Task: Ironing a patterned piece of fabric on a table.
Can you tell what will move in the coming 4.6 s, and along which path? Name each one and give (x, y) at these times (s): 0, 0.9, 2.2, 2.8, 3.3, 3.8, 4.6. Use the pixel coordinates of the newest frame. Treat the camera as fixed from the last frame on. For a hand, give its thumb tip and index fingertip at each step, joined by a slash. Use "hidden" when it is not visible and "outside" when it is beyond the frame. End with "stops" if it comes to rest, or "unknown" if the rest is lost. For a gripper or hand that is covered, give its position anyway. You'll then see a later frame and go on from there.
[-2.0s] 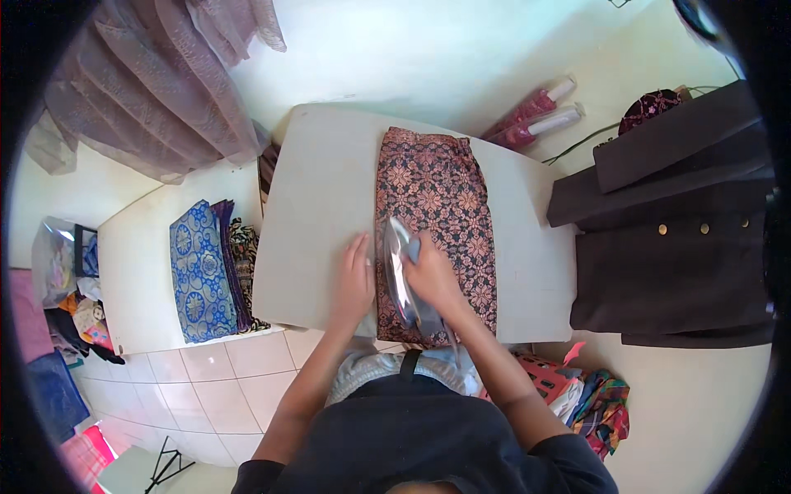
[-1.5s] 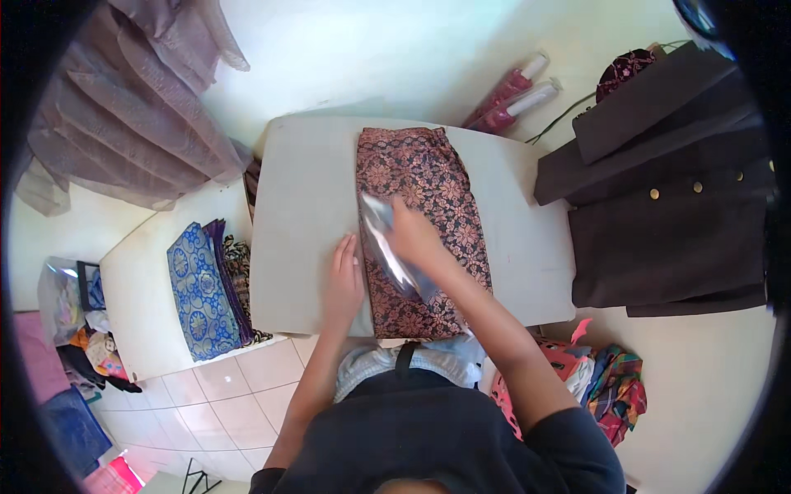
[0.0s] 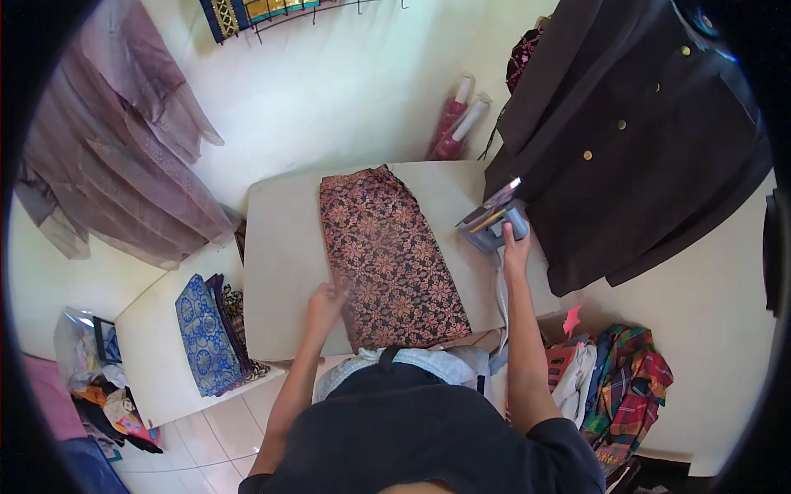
black and copper floral fabric: (389, 257) (386, 258) (375, 290) (369, 185) (373, 245) (370, 244) (368, 254)
left hand: (345, 293)/(335, 293) (365, 311)/(350, 294) (339, 350)/(330, 324) (290, 125)/(275, 100) (329, 208)/(328, 204) (322, 213)/(314, 206) (315, 286)/(308, 263)
right hand: (504, 223)/(507, 219) (425, 296)/(427, 290) (464, 310)/(459, 297) (430, 94)/(448, 61) (401, 186)/(421, 172) (404, 193)/(432, 176) (433, 308)/(428, 278)

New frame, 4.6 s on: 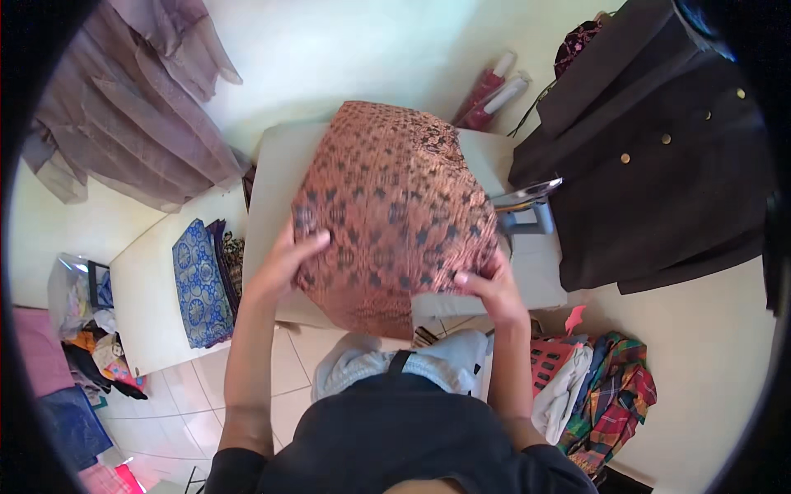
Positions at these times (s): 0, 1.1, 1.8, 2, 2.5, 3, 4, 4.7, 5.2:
grey-blue and chrome clothes iron: (525, 206) (525, 206) (525, 206) (525, 206) (525, 206) (518, 189) (437, 176) (415, 190) (385, 162)
black and copper floral fabric: (392, 216) (394, 216) (397, 200) (393, 226) stops
left hand: (330, 243)/(324, 217) (348, 127)/(347, 129) (357, 121)/(340, 109) (353, 181)/(327, 163) (358, 231)/(349, 197) (404, 264)/(413, 239) (385, 212)/(383, 188) (364, 197)/(356, 175) (356, 195)/(352, 173)
right hand: (453, 285)/(451, 251) (428, 121)/(430, 120) (446, 118)/(465, 110) (430, 177)/(461, 162) (438, 257)/(468, 235) (523, 197)/(529, 204) (439, 160)/(455, 154) (415, 170)/(429, 161) (386, 139)/(402, 133)

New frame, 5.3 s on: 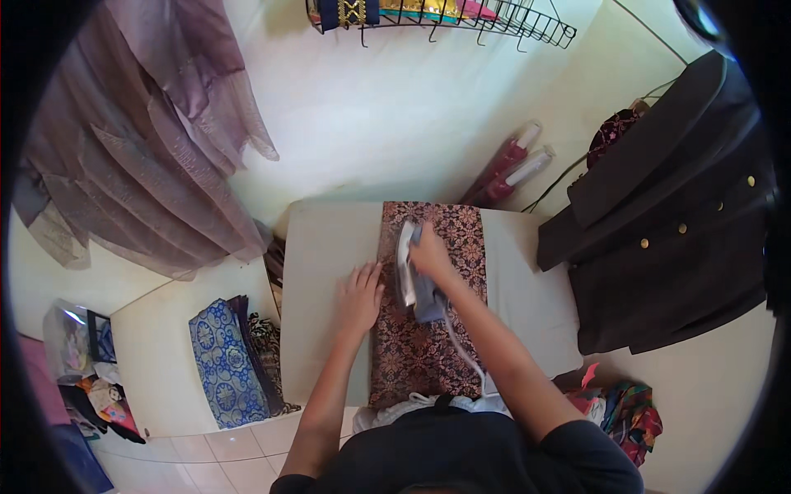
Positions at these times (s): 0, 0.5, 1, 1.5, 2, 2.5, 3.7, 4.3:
grey-blue and chrome clothes iron: (417, 273) (404, 242) (462, 325) (470, 310) (468, 282) (466, 312) (473, 331) (438, 312)
left hand: (383, 288)/(379, 265) (382, 310)/(383, 287) (411, 332)/(412, 307) (422, 336)/(422, 311) (422, 339)/(421, 312) (422, 333)/(421, 308) (405, 361)/(406, 335) (404, 367)/(393, 341)
right hand: (410, 241)/(424, 230) (402, 209)/(416, 201) (462, 301)/(476, 289) (470, 282)/(484, 270) (469, 252)/(482, 244) (465, 285)/(482, 277) (472, 308)/(487, 295) (438, 286)/(454, 277)

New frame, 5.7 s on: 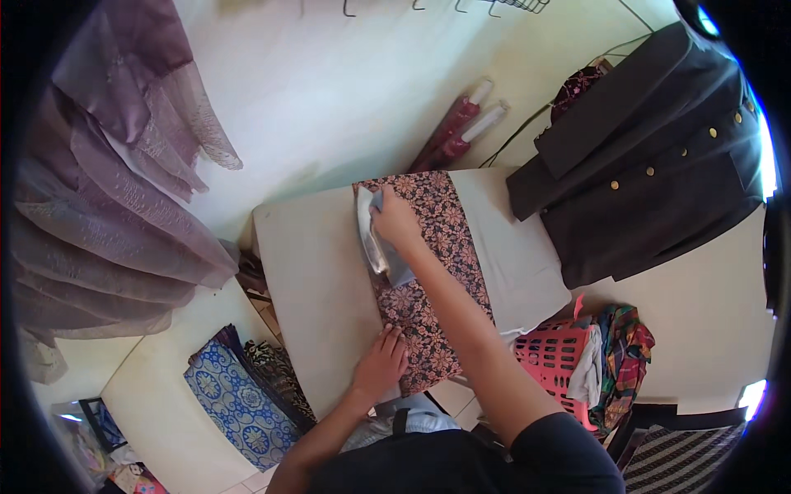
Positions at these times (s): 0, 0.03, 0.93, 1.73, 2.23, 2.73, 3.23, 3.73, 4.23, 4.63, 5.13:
grey-blue and chrome clothes iron: (381, 237) (381, 235) (465, 276) (485, 339) (431, 314) (413, 367) (437, 371) (454, 308) (524, 231) (536, 235) (537, 239)
left hand: (404, 356)/(399, 341) (403, 355)/(398, 340) (406, 348)/(391, 326) (426, 358)/(420, 327) (405, 385)/(399, 357) (387, 382)/(391, 370) (389, 383)/(394, 370) (395, 353)/(384, 333) (374, 332)/(363, 321) (383, 347)/(369, 326) (372, 348)/(360, 336)
right hand: (371, 217)/(384, 205) (371, 213)/(384, 200) (451, 250)/(460, 237) (474, 314)/(485, 301) (423, 274)/(437, 253) (409, 329)/(422, 311) (430, 339)/(443, 318) (440, 276)/(449, 261) (515, 211)/(522, 204) (527, 235)/(530, 229) (519, 269)/(534, 260)

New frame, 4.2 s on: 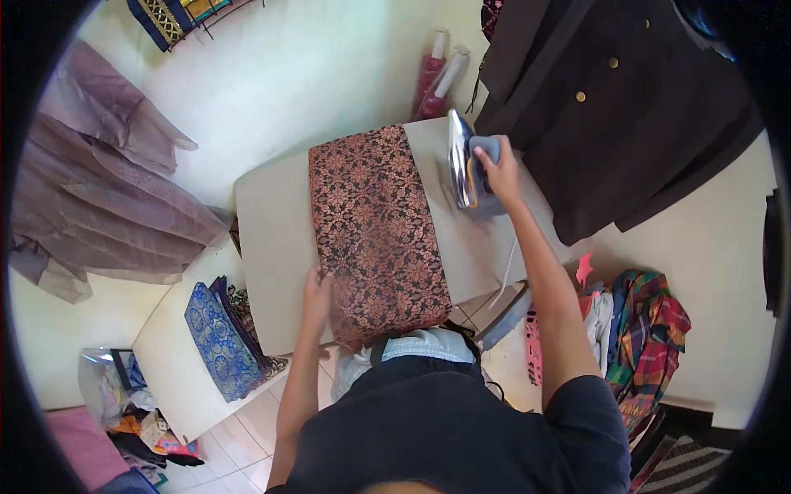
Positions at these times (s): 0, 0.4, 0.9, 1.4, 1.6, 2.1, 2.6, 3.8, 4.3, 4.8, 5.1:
grey-blue and chrome clothes iron: (471, 164) (496, 171) stops
black and copper floral fabric: (377, 233) (377, 233) (377, 233) (380, 239) (380, 244) (381, 256) (384, 237) (379, 230) (374, 223) (371, 204) (371, 204)
left hand: (333, 276)/(327, 267) (340, 293)/(332, 272) (332, 293)/(326, 282) (348, 309)/(337, 279) (353, 310)/(344, 288) (350, 324)/(346, 317) (347, 273)/(343, 262) (335, 275)/(323, 258) (325, 209)/(314, 193) (361, 196)/(351, 171) (365, 202)/(358, 180)
right hand: (478, 150)/(491, 143) (504, 179)/(512, 174) (502, 220)/(521, 210) (398, 284)/(414, 266) (395, 288)/(407, 275) (443, 276)/(452, 269) (420, 253)/(426, 246) (422, 252)/(427, 237) (408, 181)/(425, 167) (373, 188)/(382, 163) (370, 197)/(378, 171)

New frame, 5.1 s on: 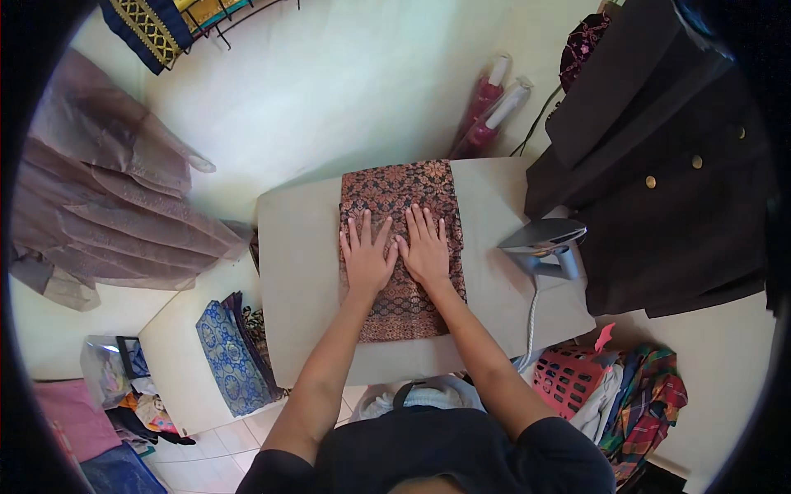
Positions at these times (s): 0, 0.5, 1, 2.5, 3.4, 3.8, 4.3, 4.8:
grey-blue and chrome clothes iron: (543, 247) (543, 247) (499, 253) (447, 307) (439, 311) (364, 257) (365, 269) (367, 294)
left hand: (392, 245)/(387, 219) (416, 277)/(412, 249) (403, 287)/(394, 256) (402, 292)/(388, 258) (378, 305)/(373, 272) (356, 333)/(353, 314) (352, 334)/(353, 321) (352, 332)/(350, 326)
right hand: (398, 239)/(410, 211) (530, 280)/(554, 272) (499, 238)/(518, 242) (445, 290)/(467, 283) (435, 287)/(461, 279) (363, 225)/(383, 219) (359, 241)/(382, 228) (366, 264)/(387, 257)

